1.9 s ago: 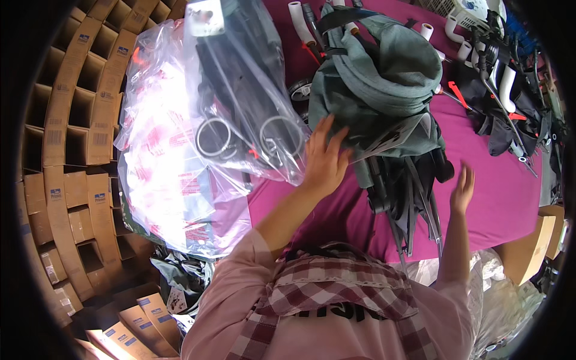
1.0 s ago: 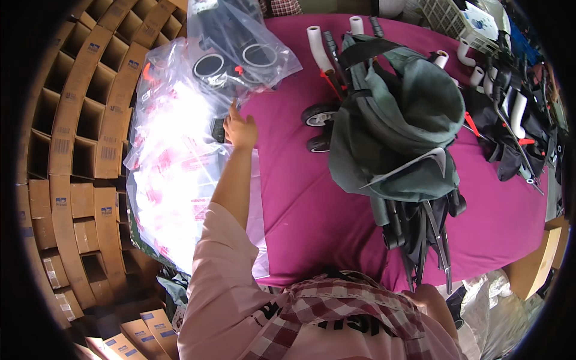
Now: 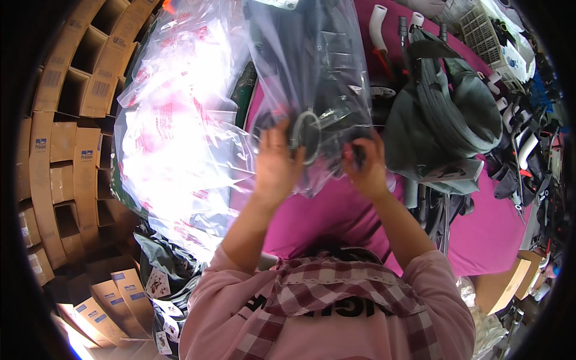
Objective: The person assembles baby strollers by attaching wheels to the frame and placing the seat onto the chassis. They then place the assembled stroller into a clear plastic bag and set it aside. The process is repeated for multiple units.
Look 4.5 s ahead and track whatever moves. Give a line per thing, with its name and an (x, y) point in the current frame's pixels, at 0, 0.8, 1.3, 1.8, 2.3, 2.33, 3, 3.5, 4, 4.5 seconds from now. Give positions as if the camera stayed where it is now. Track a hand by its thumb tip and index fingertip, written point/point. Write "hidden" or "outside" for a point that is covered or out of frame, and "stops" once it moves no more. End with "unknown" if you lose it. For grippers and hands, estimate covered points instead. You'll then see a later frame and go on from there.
folded stroller wrapped in clear plastic: (306, 76) (297, 88) (332, 97) stops
black twin wheel assembly: (382, 103) (382, 103) (374, 100) (424, 211) (416, 320) (417, 318) (435, 291) (429, 292) (418, 293) (380, 294)
left hand: (299, 150)/(285, 118) (221, 144)/(230, 149) (217, 141)/(213, 130) (341, 154)/(329, 136) (414, 289)/(423, 278) (415, 289)/(424, 278) (440, 281)/(446, 272) (433, 285)/(439, 276) (418, 287)/(425, 279) (369, 281)/(374, 271)
right hand: (347, 157)/(357, 140) (335, 157)/(335, 158) (365, 126)/(365, 109) (397, 228)/(413, 206) (391, 324)/(403, 314) (393, 322)/(405, 312) (422, 304)/(422, 307) (431, 285)/(437, 288) (407, 281)/(405, 281) (411, 320)/(410, 320)

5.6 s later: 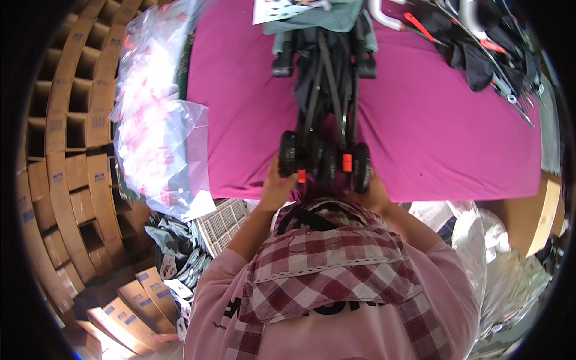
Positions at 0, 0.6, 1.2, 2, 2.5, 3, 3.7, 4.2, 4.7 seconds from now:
clear plastic bag with red print: (162, 126) (150, 153) (164, 186) (128, 194) (186, 228) (226, 307) (248, 289) (241, 297) (234, 305)
left hand: (294, 174)/(283, 154) (213, 175)/(196, 166) (210, 226)/(214, 225) (220, 179)/(220, 178) (267, 238)/(258, 232) (240, 288)/(240, 291) (286, 246)/(263, 238) (262, 278)/(253, 272) (253, 316)/(242, 312)
right hand: (346, 196)/(362, 166) (324, 137)/(328, 125) (229, 169)/(236, 149) (199, 115)/(199, 107) (232, 197)/(231, 195) (266, 269)/(267, 265) (280, 289)/(284, 288) (254, 253)/(229, 249) (194, 250)/(198, 248)

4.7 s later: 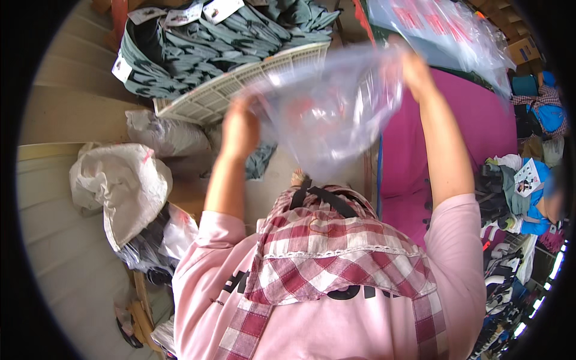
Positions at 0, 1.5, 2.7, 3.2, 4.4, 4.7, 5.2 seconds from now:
folded stroller with green canopy: (500, 189) (500, 189) (500, 189) (500, 134) (494, 149) (499, 154) (502, 169)
black twin wheel assembly: (448, 176) (448, 176) hidden (497, 99) hidden hidden hidden
black twin wheel assembly: (445, 211) (445, 211) (445, 211) (470, 121) hidden hidden hidden
clear plastic bag with red print: (324, 108) (486, 189) (512, 181) (504, 149) (491, 158) (497, 164) (506, 174)
black stroller frame with white handles: hidden (506, 269) (506, 269) (506, 269) (499, 288) (493, 287) (474, 281)
left hand: (249, 126)/(254, 108) (491, 131)/(492, 129) (536, 181)/(534, 176) (494, 132)/(499, 121) (452, 142)/(464, 136) (459, 155)/(468, 152) (467, 194)/(468, 193)
right hand: (399, 68)/(390, 68) (445, 220)/(444, 214) (480, 173)/(472, 170) (440, 229)/(437, 229) (501, 252)/(504, 257) (495, 247)/(492, 251) (449, 264)/(455, 264)

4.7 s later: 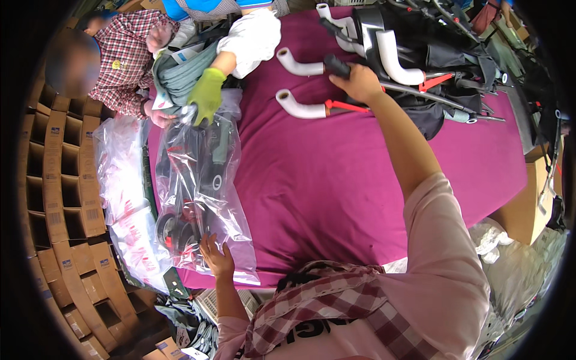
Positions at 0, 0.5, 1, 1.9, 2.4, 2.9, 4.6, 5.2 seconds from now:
folded stroller with green canopy: (193, 153) (198, 183) stops
clear plastic bag with red print: (200, 184) (193, 199) stops
black stroller frame with white handles: (414, 94) (370, 257) (376, 231) (340, 263) (361, 238) (377, 227) (307, 213) (278, 171)
black stroller frame with white handles: (445, 61) (445, 61) (427, 123) (371, 93) stops
left hand: (223, 246)/(214, 235) (254, 242)/(253, 235) (289, 269)/(290, 267) (274, 243)/(276, 231) (338, 235)/(337, 208) (274, 216)/(278, 207) (234, 220)/(238, 208) (216, 300)/(216, 296)
right hand: (334, 80)/(343, 76) (350, 257)/(350, 251) (376, 205)/(386, 178) (301, 297)/(306, 283) (300, 274)/(307, 272) (362, 250)/(361, 242) (404, 266)/(400, 266) (289, 174)/(289, 172)

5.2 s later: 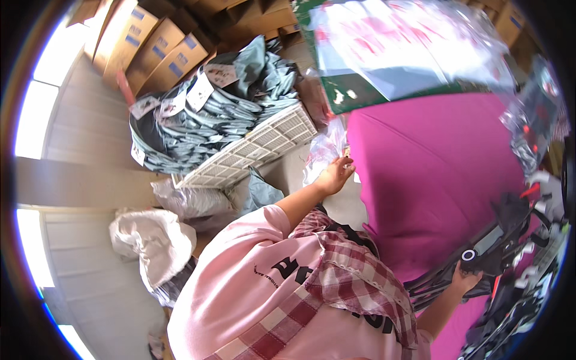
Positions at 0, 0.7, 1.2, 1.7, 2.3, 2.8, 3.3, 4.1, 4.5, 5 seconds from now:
black stroller frame with white handles: (477, 252) hidden hidden (496, 238) stops
green fabric canopy with tag: hidden (229, 96) (188, 70) (305, 3) (458, 153) (468, 156) (514, 217) (484, 239) (499, 243) (531, 238)
left hand: (352, 168)/(349, 162) (213, 125)/(203, 133) (198, 84)/(193, 77) (328, 90)/(334, 76) (424, 191)/(437, 185) (381, 178)/(383, 189) (429, 113)/(432, 158) (455, 170)/(453, 173) (470, 198)/(476, 174) (507, 215)/(522, 199)
right hand: (482, 270)/(475, 261) (351, 136)/(352, 138) (329, 128)/(328, 127) (458, 71)/(422, 51) (471, 248)/(464, 236) (488, 224)/(505, 226) (509, 296)/(517, 287) (461, 283)/(471, 302) (475, 288)/(478, 309) (504, 274)/(520, 266)

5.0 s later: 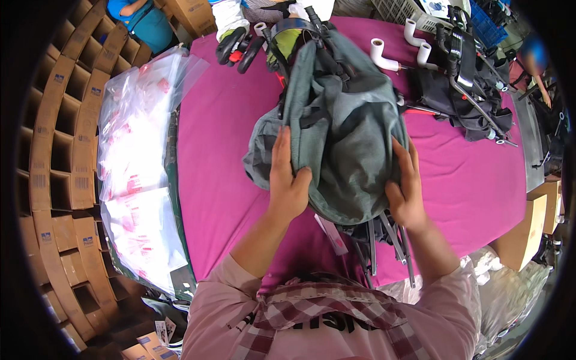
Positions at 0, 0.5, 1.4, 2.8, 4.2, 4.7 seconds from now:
green fabric canopy with tag: (342, 139) (355, 134) (363, 94) stops
black twin wheel assembly: hidden hidden hidden hidden (435, 303) (354, 280)
black twin wheel assembly: hidden hidden hidden hidden (440, 316) (432, 298)
left hand: (300, 169)/(282, 129) (329, 159)/(310, 120) (337, 182)/(341, 157) (422, 307)/(422, 303) (416, 310)/(423, 299) (343, 290)/(335, 276)
right hand: (393, 184)/(395, 137) (409, 171)/(405, 133) (437, 193)/(435, 188) (436, 278)/(434, 285) (424, 319)/(431, 313) (417, 309)/(434, 302)

